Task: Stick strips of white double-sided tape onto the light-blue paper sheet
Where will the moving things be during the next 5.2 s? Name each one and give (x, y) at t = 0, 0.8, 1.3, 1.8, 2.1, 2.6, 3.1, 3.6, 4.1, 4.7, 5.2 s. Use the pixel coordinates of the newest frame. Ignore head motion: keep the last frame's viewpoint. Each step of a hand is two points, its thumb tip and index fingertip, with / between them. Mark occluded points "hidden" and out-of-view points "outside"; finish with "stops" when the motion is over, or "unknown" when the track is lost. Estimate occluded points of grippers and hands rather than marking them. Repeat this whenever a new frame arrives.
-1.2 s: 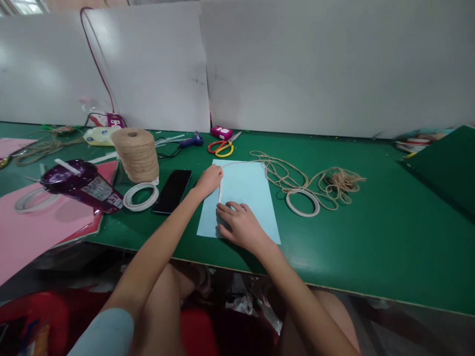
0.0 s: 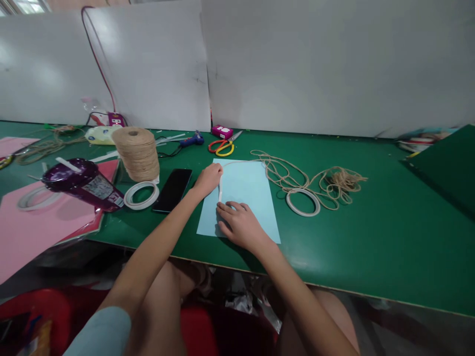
short white tape strip: (220, 189) (218, 187) (215, 193) (213, 199) (213, 203) (213, 208) (212, 210) (211, 212) (212, 211) (211, 215) (209, 216)
left hand: (219, 172)/(222, 175) (216, 172)/(217, 174) (211, 184)/(213, 185) (206, 198)/(208, 198) (203, 207)/(207, 206) (201, 217)/(207, 217) (199, 222)/(204, 221) (198, 225)/(204, 222) (197, 225)/(203, 223) (195, 229)/(203, 227) (191, 231)/(200, 229)
right hand: (221, 222)/(216, 211) (221, 222)/(216, 212) (222, 223)/(216, 211) (231, 221)/(220, 204) (231, 221)/(221, 205) (231, 219)/(221, 204) (231, 219)/(221, 203) (231, 218)/(221, 204) stops

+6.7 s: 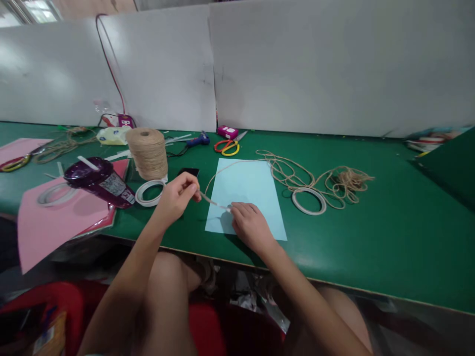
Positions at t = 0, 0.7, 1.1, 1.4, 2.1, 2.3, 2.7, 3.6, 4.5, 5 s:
short white tape strip: (215, 204) (228, 193) (232, 180) (231, 186) (214, 197) (217, 201) (213, 199) (221, 199) stops
left hand: (196, 184)/(198, 188) (213, 167)/(208, 171) (222, 174)/(210, 164) (220, 174)/(209, 165) (215, 183)/(208, 172) (219, 190)/(216, 178) (219, 193)/(219, 181) (225, 195)/(222, 183) (224, 193)/(223, 182) (223, 184)/(222, 178)
right hand: (237, 217)/(229, 212) (246, 218)/(239, 212) (246, 217)/(240, 210) (246, 218)/(240, 208) (245, 218)/(239, 210) (241, 220)/(233, 213) (231, 227)/(223, 220) (231, 223)/(222, 213) (228, 227)/(218, 217) (228, 227)/(218, 217)

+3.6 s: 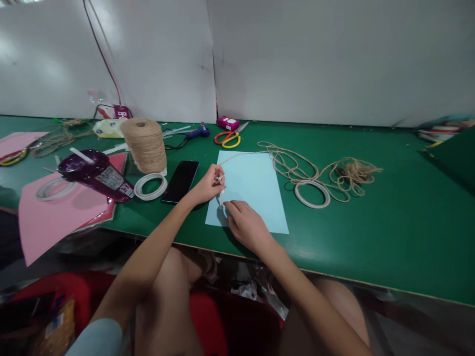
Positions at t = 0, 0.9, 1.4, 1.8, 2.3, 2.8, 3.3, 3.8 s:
short white tape strip: (221, 192) (224, 194) (223, 194) (224, 191) (227, 191) (228, 190) (229, 191) (231, 193)
left hand: (225, 188)/(223, 176) (224, 186)/(224, 174) (224, 177)/(223, 171) (224, 172)/(225, 172) (227, 174)/(227, 175) (227, 175)/(227, 176) (227, 175)/(227, 172) (224, 187)/(223, 187)

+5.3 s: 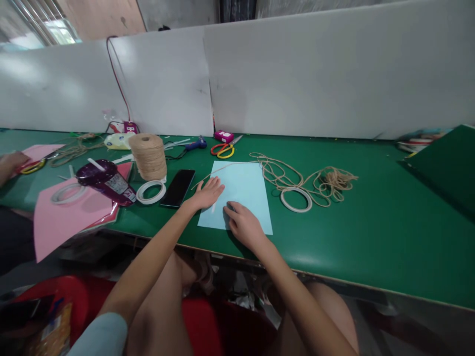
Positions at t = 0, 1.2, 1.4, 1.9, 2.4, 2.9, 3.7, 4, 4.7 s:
long white tape strip: hidden hidden hidden hidden hidden (241, 203) (246, 203) (251, 208) (250, 206)
white double-sided tape roll: (295, 200) (295, 198) (274, 194) (259, 203) (256, 205) (259, 206) (276, 205) (277, 204) (276, 200)
left hand: (223, 186)/(221, 179) (230, 188)/(232, 182) (241, 197)/(246, 194) (248, 212)/(249, 201) (240, 204)/(242, 208) (232, 201)/(238, 202) (225, 197)/(226, 199) (231, 213)/(233, 213) (228, 209)/(231, 209)
right hand: (233, 218)/(223, 209) (295, 208)/(293, 208) (279, 206)/(277, 206) (251, 218)/(247, 213) (248, 216)/(246, 216) (253, 212)/(256, 219) (271, 210)/(271, 217) (275, 207)/(274, 216) (274, 208)/(272, 214)

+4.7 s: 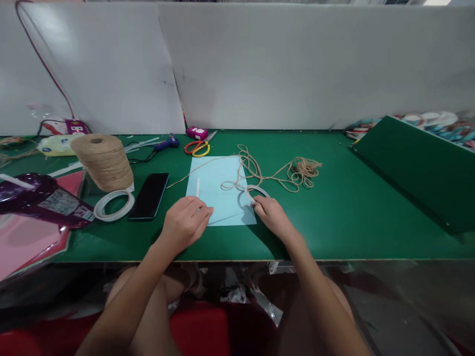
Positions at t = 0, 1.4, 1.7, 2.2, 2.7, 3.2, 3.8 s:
long white tape strip: (232, 207) (238, 210) (215, 204) (222, 205) (219, 205) (220, 204) (218, 212)
white double-sided tape roll: (257, 197) (282, 185) (289, 192) stops
left hand: (210, 214)/(213, 213) (212, 219)/(218, 217) (195, 206)/(204, 205) (195, 205)/(203, 207) (192, 202)/(200, 204) (197, 203)/(204, 191) (197, 205)/(204, 203)
right hand: (256, 204)/(255, 211) (280, 191)/(273, 196) (282, 196)/(278, 189) (245, 202)/(242, 208) (242, 206)/(243, 212) (245, 204)/(247, 211) (242, 205)/(247, 213)

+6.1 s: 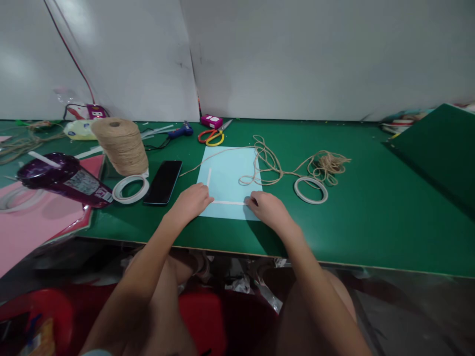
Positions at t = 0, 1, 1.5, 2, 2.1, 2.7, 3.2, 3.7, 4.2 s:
white double-sided tape roll: (311, 190) (311, 190) (311, 190) (311, 190) (311, 190) (311, 190) (311, 190) (312, 191) (273, 181)
right hand: (248, 199)/(252, 206) (249, 199)/(253, 205) (251, 200)/(260, 201) (212, 230)/(214, 204) (220, 229)/(221, 204) (276, 211)/(272, 199) (243, 191)/(239, 181) (299, 198)/(303, 193) (276, 196)/(275, 196)

